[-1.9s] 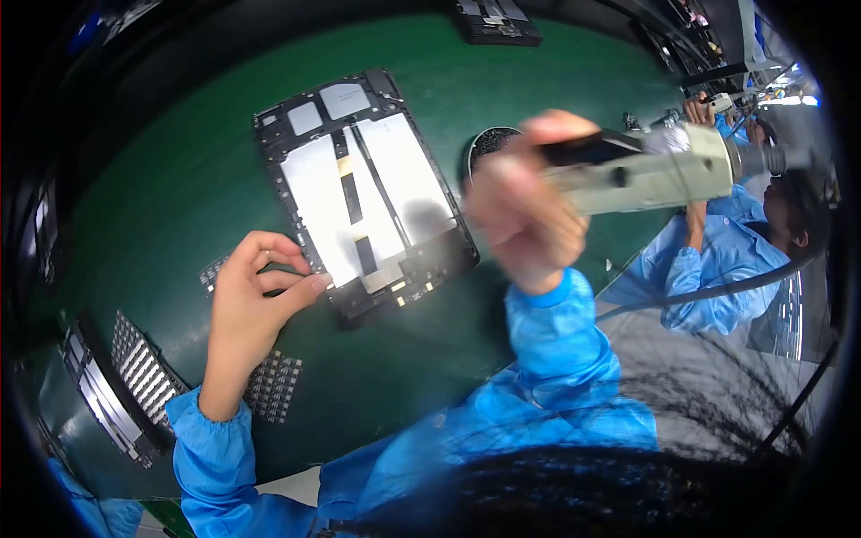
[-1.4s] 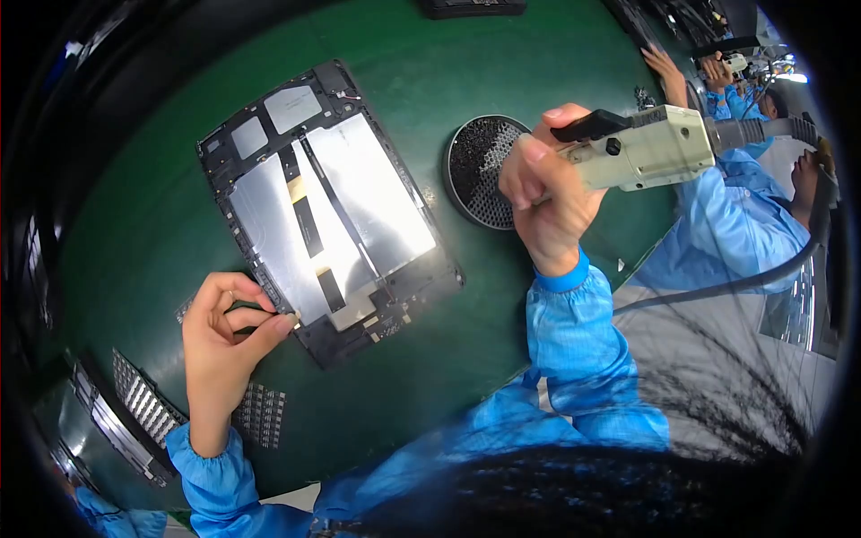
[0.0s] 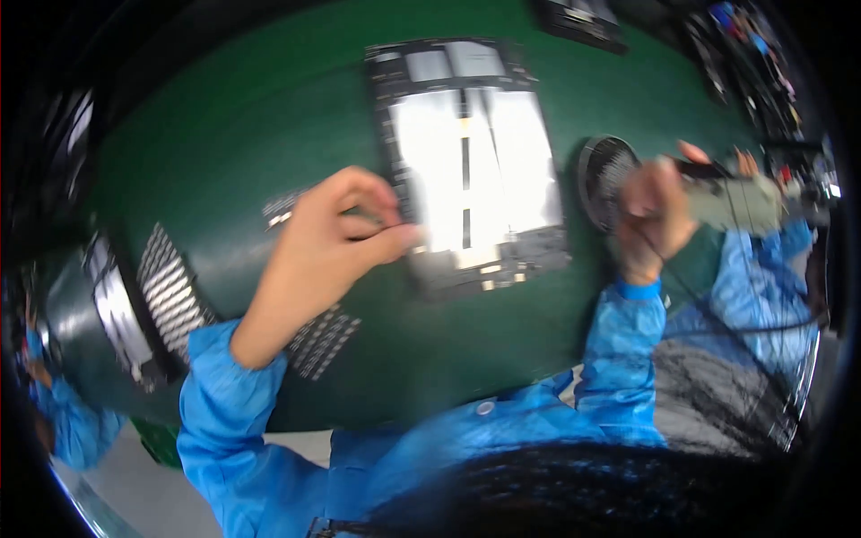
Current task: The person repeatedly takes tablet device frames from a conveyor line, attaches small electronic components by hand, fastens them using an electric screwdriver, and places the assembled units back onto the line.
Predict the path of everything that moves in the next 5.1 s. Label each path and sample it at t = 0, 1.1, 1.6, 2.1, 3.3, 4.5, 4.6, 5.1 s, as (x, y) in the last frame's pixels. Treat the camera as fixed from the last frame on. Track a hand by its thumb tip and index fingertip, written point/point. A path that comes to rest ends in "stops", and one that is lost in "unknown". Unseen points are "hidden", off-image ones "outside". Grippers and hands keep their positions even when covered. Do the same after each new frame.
pale green electric screwdriver: (720, 200) (579, 227) (526, 216) (790, 248) (735, 217) (756, 251) (754, 247) (738, 251)
black tablet frame with silver panels: (468, 164) (468, 164) (468, 164) (473, 152) (229, 51) stops
black tablet frame with silver panels: (581, 20) (581, 20) (581, 20) (581, 20) outside (491, 181) stops
tiny circuit board component: hidden hidden hidden hidden hidden (342, 198) (365, 209) (445, 256)
left hand: (406, 231)/(387, 205) (415, 234)/(397, 213) (418, 299)/(394, 208) (421, 268)/(377, 189) outside (361, 203)/(343, 197) (361, 213)/(350, 203) (436, 265)/(435, 248)
right hand: (664, 167)/(677, 143) (459, 205)/(484, 171) (389, 234)/(413, 218) (752, 206)/(764, 184) (679, 190)/(685, 171) (717, 222)/(722, 176) (706, 218)/(710, 170) (662, 225)/(661, 169)

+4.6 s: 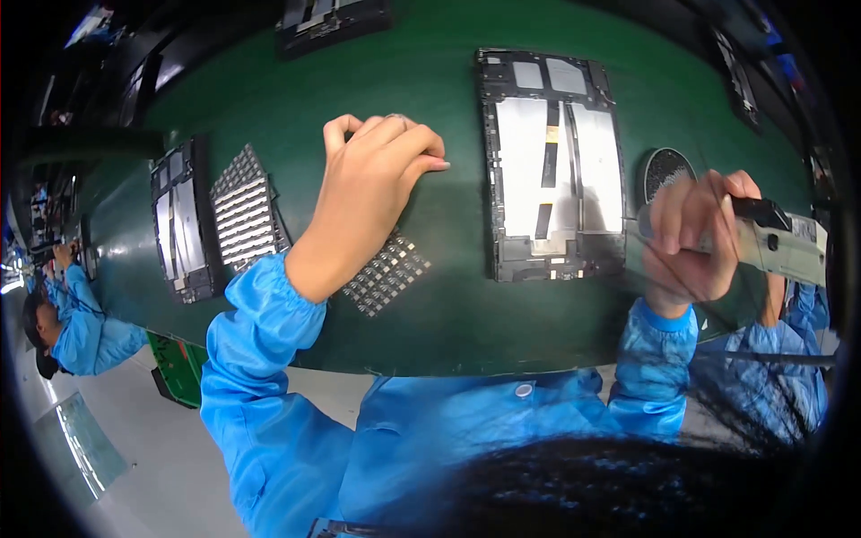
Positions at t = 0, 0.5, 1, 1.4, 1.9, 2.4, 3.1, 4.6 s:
pale green electric screwdriver: (770, 243) (747, 227) (658, 183) (633, 182) (610, 173) (607, 168) (763, 227) (628, 214)
tiny circuit board component: (441, 160) (502, 213) (499, 215) (502, 218) (502, 218) hidden hidden hidden
left hand: (437, 163)/(429, 152) (493, 219)/(495, 204) (499, 226)/(481, 201) (498, 232)/(486, 195) (498, 227)/(490, 192) (492, 225)/(479, 190) (483, 233)/(470, 200) (500, 214)/(485, 198)
right hand: (728, 212)/(732, 167) (682, 195)/(684, 152) (552, 155)/(556, 117) (533, 162)/(539, 127) (510, 175)/(525, 137) (469, 197)/(490, 159) (715, 184)/(725, 178) (564, 214)/(584, 169)

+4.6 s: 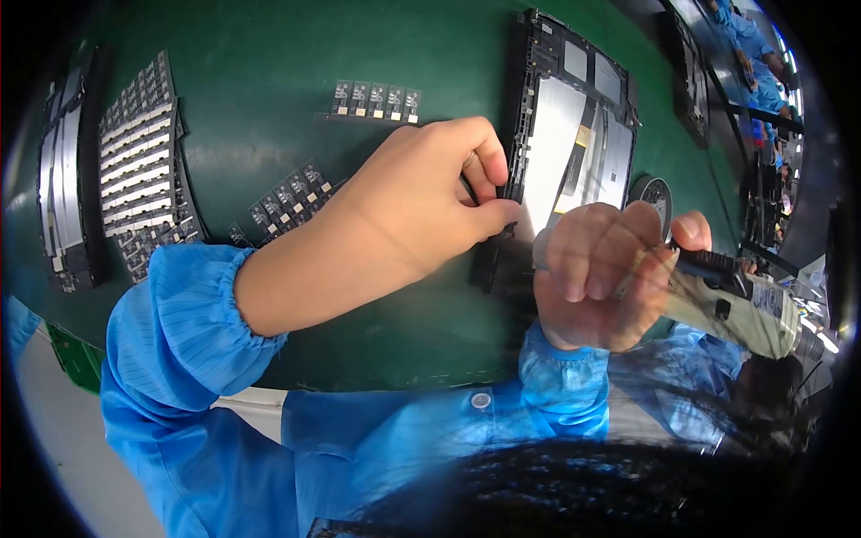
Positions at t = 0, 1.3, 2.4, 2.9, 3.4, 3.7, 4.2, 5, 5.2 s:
pale green electric screwdriver: (727, 304) (680, 296) (752, 284) (732, 296) (727, 285) (729, 282) (736, 299) (752, 315) (756, 314)
black tablet frame with silver panels: (689, 78) (689, 78) (689, 78) (675, 79) (663, 96) (596, 123) (594, 185) stops
tiny circuit board component: hidden hidden hidden hidden hidden hidden (504, 128) (497, 126) (575, 205)
left hand: (507, 213)/(490, 187) (512, 266)/(511, 191) outside (666, 83)/(666, 54) (671, 63)/(653, 53) (551, 173)/(490, 101) (502, 237)/(525, 171) (482, 135)/(479, 119) (543, 197)/(551, 177)
right hand: (650, 267)/(689, 230) (561, 245)/(604, 234) (731, 258)/(733, 243) (707, 263)/(719, 248) (697, 252)/(707, 236) (697, 250)/(708, 235) (713, 273)/(723, 249) (728, 291)/(743, 251) (725, 281)/(739, 239)

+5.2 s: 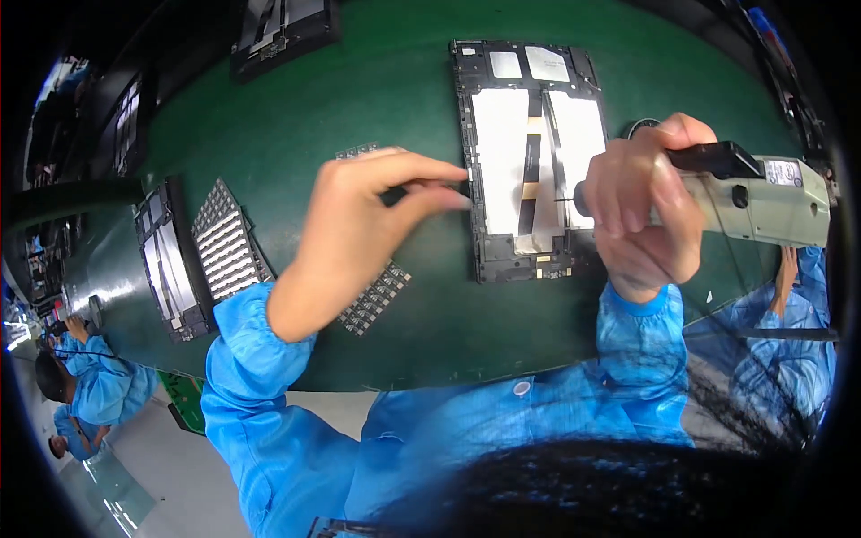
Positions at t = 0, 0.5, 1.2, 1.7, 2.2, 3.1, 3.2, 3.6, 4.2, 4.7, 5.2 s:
pale green electric screwdriver: (751, 199) (723, 192) (638, 169) (626, 163) (612, 158) (787, 208) (775, 207) (750, 196) (744, 188) (689, 210) (607, 208)
tiny circuit board component: (464, 190) (482, 212) (477, 212) (478, 210) (477, 208) hidden hidden hidden hidden hidden hidden
left hand: (447, 195)/(445, 176) (475, 222)/(477, 205) (480, 234)/(464, 201) (480, 229)/(467, 197) (480, 225)/(469, 192) (473, 228)/(453, 197) (474, 228)/(455, 198) (460, 236)/(443, 203) (454, 235)/(437, 202) (480, 223)/(462, 202) (475, 219)/(461, 200)
right hand: (670, 177)/(659, 112) (638, 168)/(622, 107) (545, 163)/(543, 112) (519, 165)/(529, 130) (492, 162)/(513, 138) (728, 169)/(743, 141) (727, 175)/(739, 151) (682, 166)/(699, 145) (672, 159)/(686, 138) (589, 220)/(625, 152) (521, 218)/(570, 160)

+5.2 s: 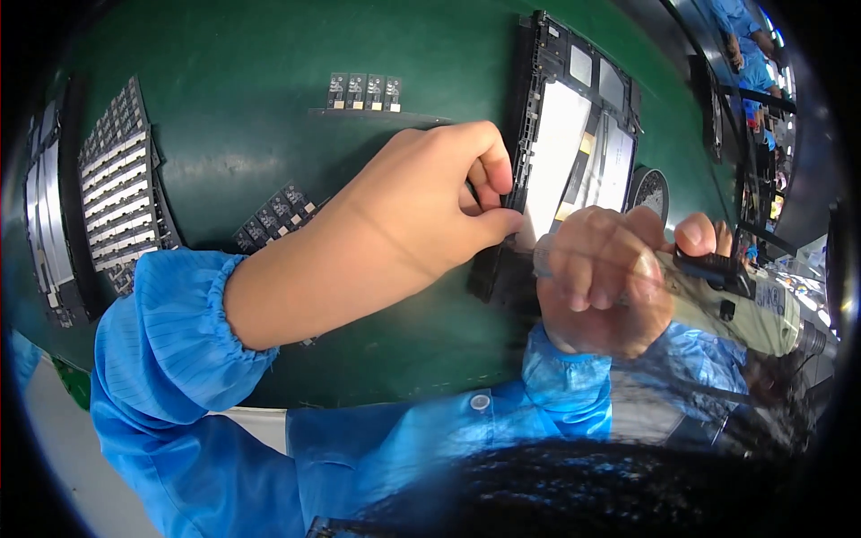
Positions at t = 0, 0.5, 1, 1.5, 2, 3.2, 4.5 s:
pale green electric screwdriver: (733, 307) (726, 306) (717, 302) (772, 322) (737, 261) (733, 290) (729, 257)
black tablet frame with silver panels: (572, 159) (572, 159) (572, 159) (582, 173) outside outside outside
black tablet frame with silver panels: (54, 208) (54, 208) (54, 208) (54, 208) (54, 208) (28, 211) (557, 180)
left hand: (503, 221)/(488, 192) (505, 221)/(491, 192) (502, 221)/(490, 193) (517, 305)/(556, 221) (566, 16)/outside (36, 352)/(36, 314) (463, 322)/(459, 221)
right hand: (629, 267)/(699, 236) (622, 257)/(681, 237) (579, 228)/(627, 219) (739, 293)/(758, 258) (701, 229)/(712, 204) (710, 256)/(722, 241) (695, 222)/(701, 211)

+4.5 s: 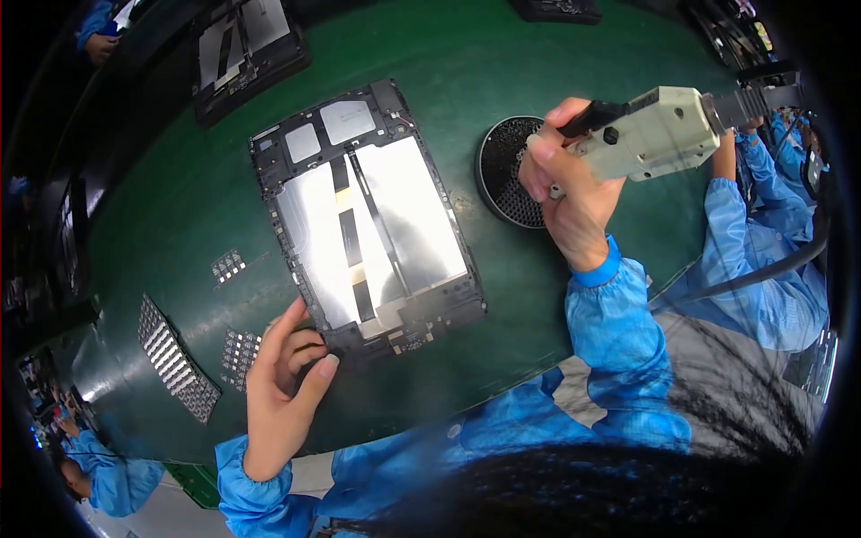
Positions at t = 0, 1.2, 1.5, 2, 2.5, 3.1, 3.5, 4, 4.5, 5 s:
pale green electric screwdriver: (639, 137) (586, 235) (505, 292) (408, 300) (373, 295) (335, 314) (392, 259) (719, 198) (705, 167) (709, 193)
tiny circuit board component: (237, 261) (289, 260) (350, 308) (349, 304) (353, 303) (349, 303) hidden hidden hidden hidden
left hand: (327, 364)/(296, 302) (269, 275)/(262, 267) (333, 328)/(336, 309) (345, 322)/(322, 292) (346, 323)/(325, 289) (349, 321)/(322, 291) (338, 321)/(319, 292) (344, 326)/(319, 297) (340, 335)/(313, 305) (339, 340)/(312, 308)
right hand: (536, 141)/(547, 117) (437, 229)/(425, 157) (381, 276)/(366, 202) (318, 279)/(301, 220) (321, 277)/(306, 233) (288, 299)/(281, 272) (280, 323)/(281, 296) (630, 167)/(647, 131) (592, 148)/(609, 111) (587, 168)/(612, 133)

